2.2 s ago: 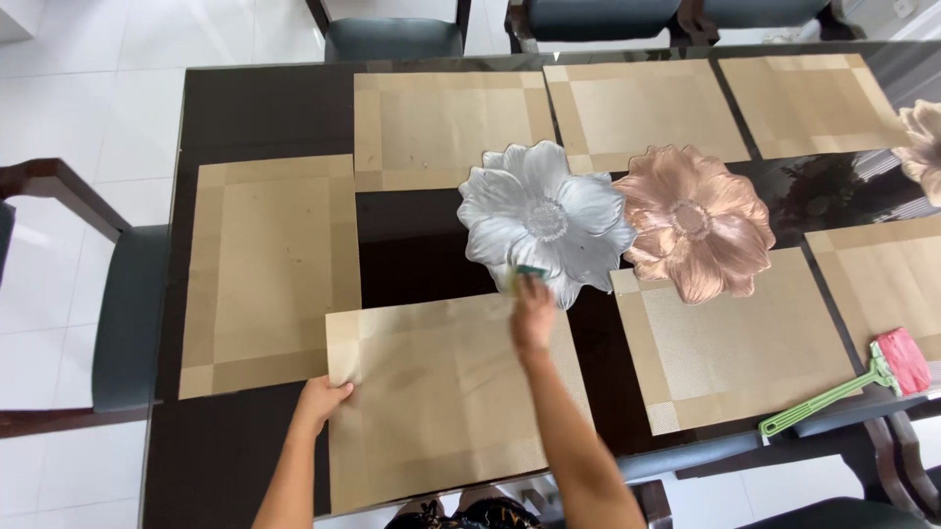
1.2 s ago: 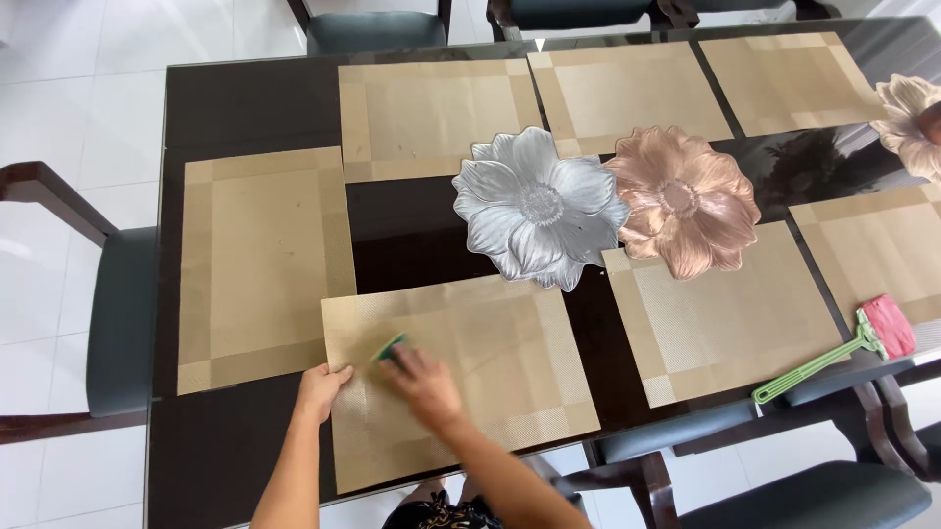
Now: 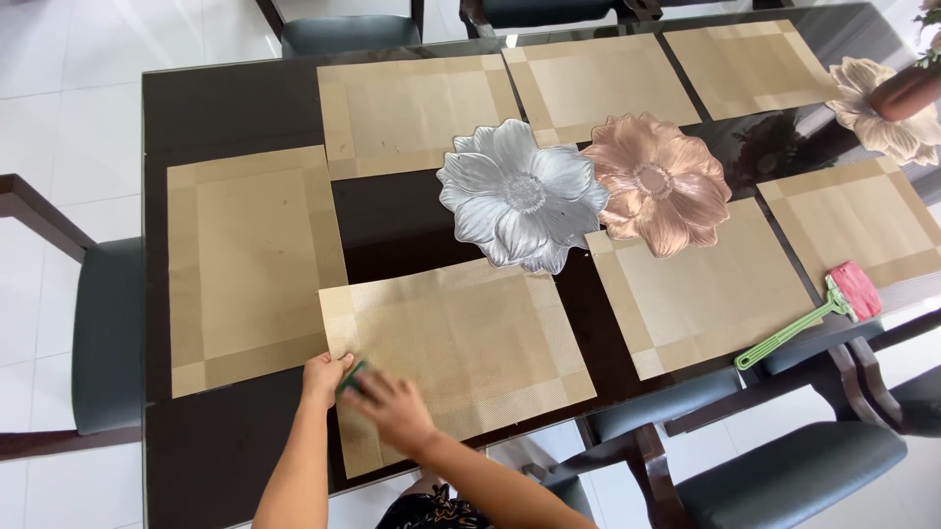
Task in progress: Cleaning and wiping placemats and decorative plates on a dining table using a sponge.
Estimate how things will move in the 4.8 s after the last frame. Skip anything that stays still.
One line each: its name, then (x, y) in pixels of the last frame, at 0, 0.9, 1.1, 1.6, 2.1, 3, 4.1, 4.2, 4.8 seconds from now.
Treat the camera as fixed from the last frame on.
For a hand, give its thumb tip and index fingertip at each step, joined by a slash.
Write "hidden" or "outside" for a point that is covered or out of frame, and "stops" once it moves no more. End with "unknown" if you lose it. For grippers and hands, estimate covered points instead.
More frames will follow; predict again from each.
green and yellow sponge: (356, 382) (487, 324) (565, 297) (562, 283) (589, 284) stops
tan woven placemat: (453, 363) (451, 362) (452, 363) (450, 357) (449, 349) (420, 313) (808, 482) (812, 492) (779, 484)
left hand: (353, 352)/(355, 353) (348, 352)/(349, 351) (348, 353)/(348, 354) (347, 349)/(349, 349) (346, 354)/(349, 354) (286, 281)/(288, 288) (743, 352)/(744, 355) (745, 361)/(743, 363) (740, 423)/(742, 402)
right hand: (383, 406)/(352, 386) (498, 346)/(481, 324) (553, 319)/(556, 292) (563, 303)/(552, 269) (526, 310)/(562, 301) (556, 299)/(551, 300) outside outside outside

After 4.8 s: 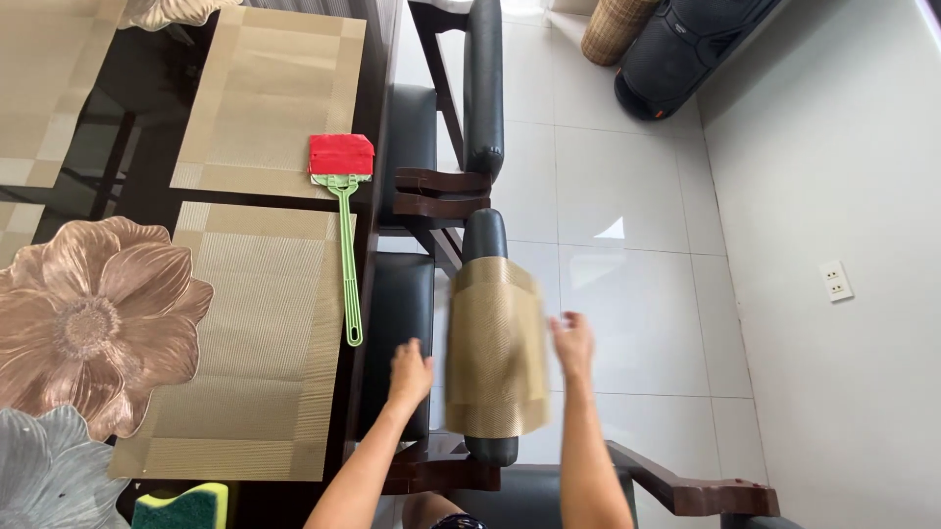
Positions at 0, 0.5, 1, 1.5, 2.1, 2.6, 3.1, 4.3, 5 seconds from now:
green and yellow sponge: (181, 511) (181, 511) (181, 511) outside outside outside outside outside outside
left hand: (432, 357)/(416, 338) (382, 348)/(378, 335) outside outside outside outside outside outside outside
right hand: (551, 317)/(567, 313) (448, 313)/(461, 294) (178, 500)/(172, 477) outside outside outside outside outside outside

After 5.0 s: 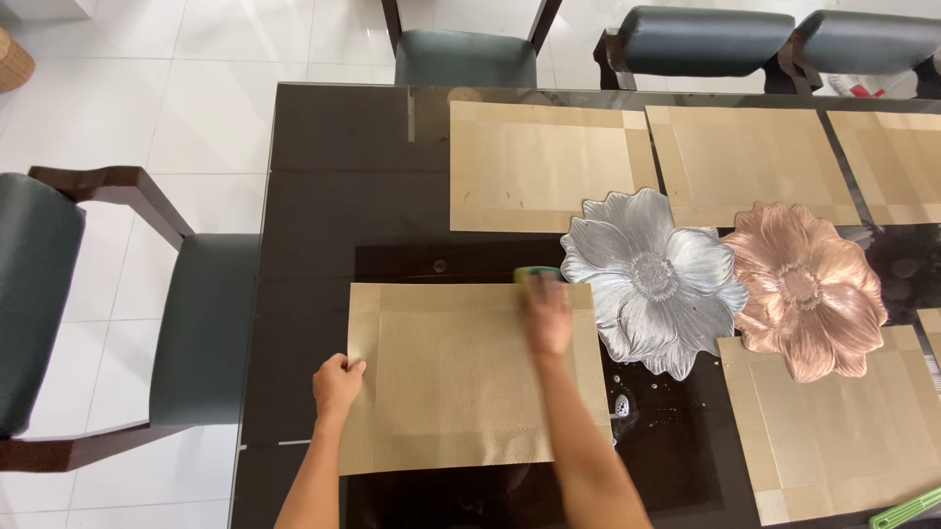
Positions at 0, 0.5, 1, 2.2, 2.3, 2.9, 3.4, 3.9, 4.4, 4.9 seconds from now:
green and yellow sponge: (538, 284) (349, 326) (516, 298) (576, 364) (603, 368) (517, 382) (389, 435) (671, 439) (661, 420) (661, 420)
tan woven placemat: (473, 375) (472, 378) (472, 371) (480, 371) (479, 370) (477, 368) (476, 372) (475, 376) (465, 373) (550, 358)
left hand: (362, 363)/(355, 372) (353, 364)/(351, 365) (353, 360)/(351, 363) (360, 384)/(355, 384) (358, 384)/(354, 384) (358, 386)/(353, 388) (360, 385)/(352, 386) (357, 386)/(353, 387) (360, 372)/(363, 370) (440, 329)/(444, 321)
right hand: (525, 296)/(527, 272) (354, 352)/(337, 327) (513, 308)/(513, 290) (565, 384)/(564, 355) (585, 384)/(597, 352) (518, 410)/(509, 382) (398, 481)/(374, 452) (641, 412)/(651, 390) (583, 393)/(605, 391) (700, 400)/(709, 380)

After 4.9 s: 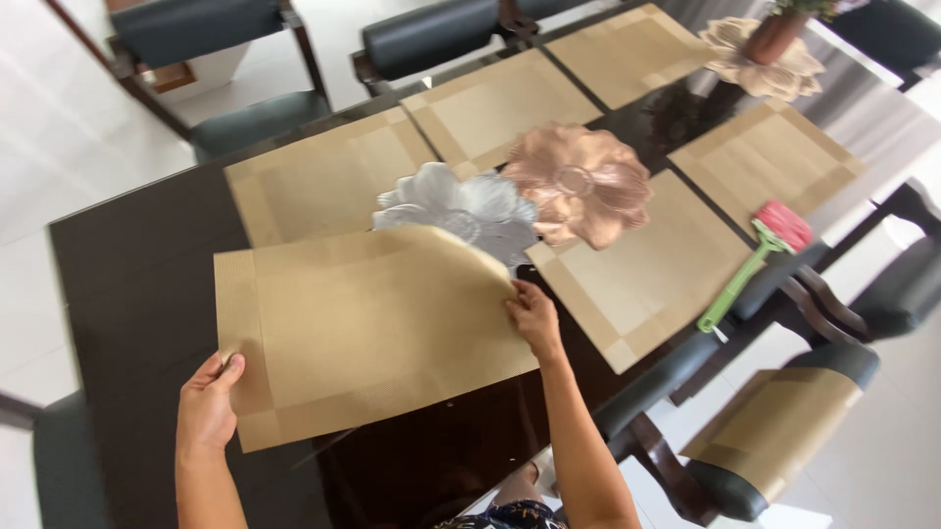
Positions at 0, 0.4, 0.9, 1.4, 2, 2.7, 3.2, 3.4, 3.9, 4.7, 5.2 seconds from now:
green and yellow sponge: (502, 340) (502, 340) (502, 340) (502, 340) (502, 340) (502, 340) (502, 340) (502, 340) (502, 340) (502, 340) (475, 330)
tan woven placemat: (375, 335) (586, 286) (802, 383) (786, 442) (788, 422) (780, 413) stops
green-handled brush with red head: (757, 260) (757, 260) (757, 260) (757, 260) (757, 260) (737, 262) (803, 298) (807, 311) (832, 299) (814, 292) (814, 292)
left hand: (239, 358)/(241, 349) (476, 254)/(478, 248) (703, 305)/(710, 301) (700, 367)/(695, 351) (760, 442)/(760, 430) (716, 295)/(714, 295) (741, 302)/(739, 303) (747, 305)/(747, 305) (743, 291)/(743, 292) (455, 252)/(455, 248) (394, 291)/(392, 290)
right hand: (505, 305)/(509, 286) (725, 319)/(736, 301) outside outside (804, 402)/(840, 435) (696, 313)/(696, 316) (758, 346)/(755, 345) (761, 358)/(760, 356) (776, 336)/(786, 336) (507, 263)/(503, 250) (471, 323)/(475, 287)

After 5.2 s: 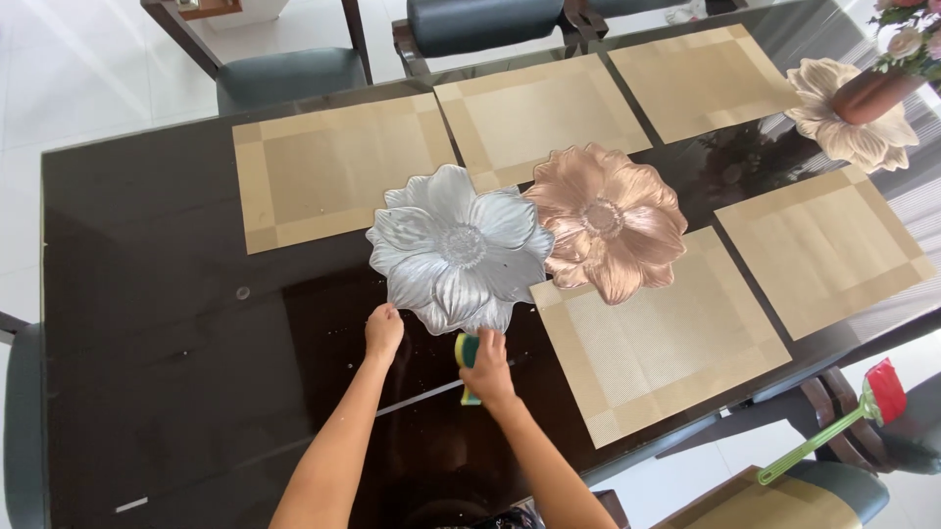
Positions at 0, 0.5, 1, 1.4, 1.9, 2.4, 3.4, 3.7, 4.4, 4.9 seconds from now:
green and yellow sponge: (469, 367) (417, 302) (387, 318) (481, 276) (530, 280) (505, 295) (489, 279) (422, 274) (375, 238) (469, 231)
silver flower-shaped decorative mat: (462, 245) (459, 252) (441, 276) (431, 283) stops
left hand: (393, 306)/(392, 303) (400, 300)/(381, 304) (377, 334)/(377, 333) (370, 333)/(367, 342) (372, 336)/(360, 340) (375, 338)/(359, 342) (374, 338)/(357, 342) (375, 336)/(362, 342) stops
right hand: (466, 363)/(479, 326) (408, 296)/(419, 276) (395, 334)/(384, 315) (473, 277)/(469, 267) (517, 288)/(509, 275) (504, 307)/(495, 293) (478, 293)/(474, 259) (431, 288)/(417, 266) (386, 254)/(360, 234) (466, 243)/(457, 231)

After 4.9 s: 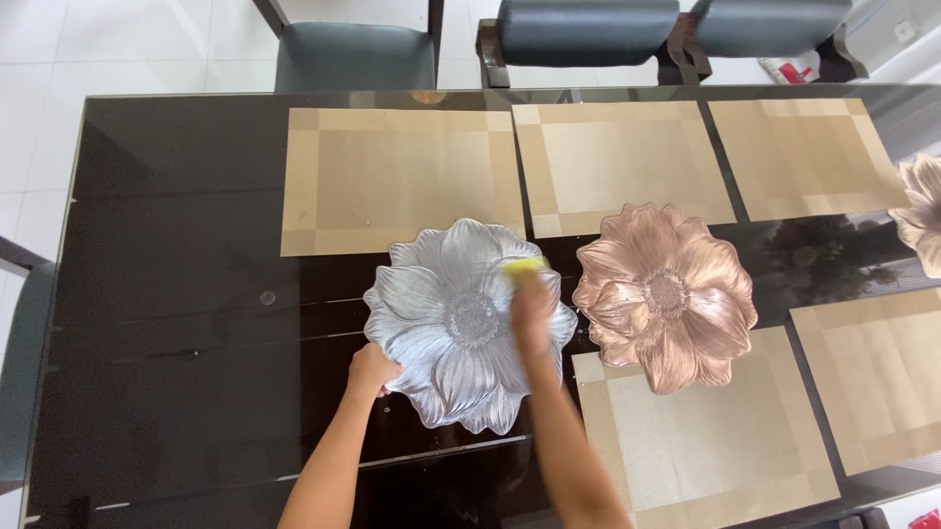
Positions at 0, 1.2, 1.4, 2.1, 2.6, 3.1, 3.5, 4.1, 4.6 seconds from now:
green and yellow sponge: (525, 276) (573, 355) (494, 371) (534, 375) (534, 375) (534, 375) (534, 375) (534, 375) hidden
silver flower-shaped decorative mat: (470, 320) (469, 324) (474, 325) (465, 337) (516, 367) (571, 454) outside outside outside
left hand: (401, 370)/(387, 373) (398, 366)/(397, 371) (413, 348)/(419, 344) (434, 361)/(463, 306) (453, 372)/(478, 310) (476, 415)/(502, 368) outside/(653, 523) outside outside
right hand: (519, 291)/(512, 276) (569, 369)/(575, 347) (494, 391)/(495, 369) (507, 358)/(462, 378) (582, 372)/(558, 358) (692, 516)/(665, 487) outside outside outside

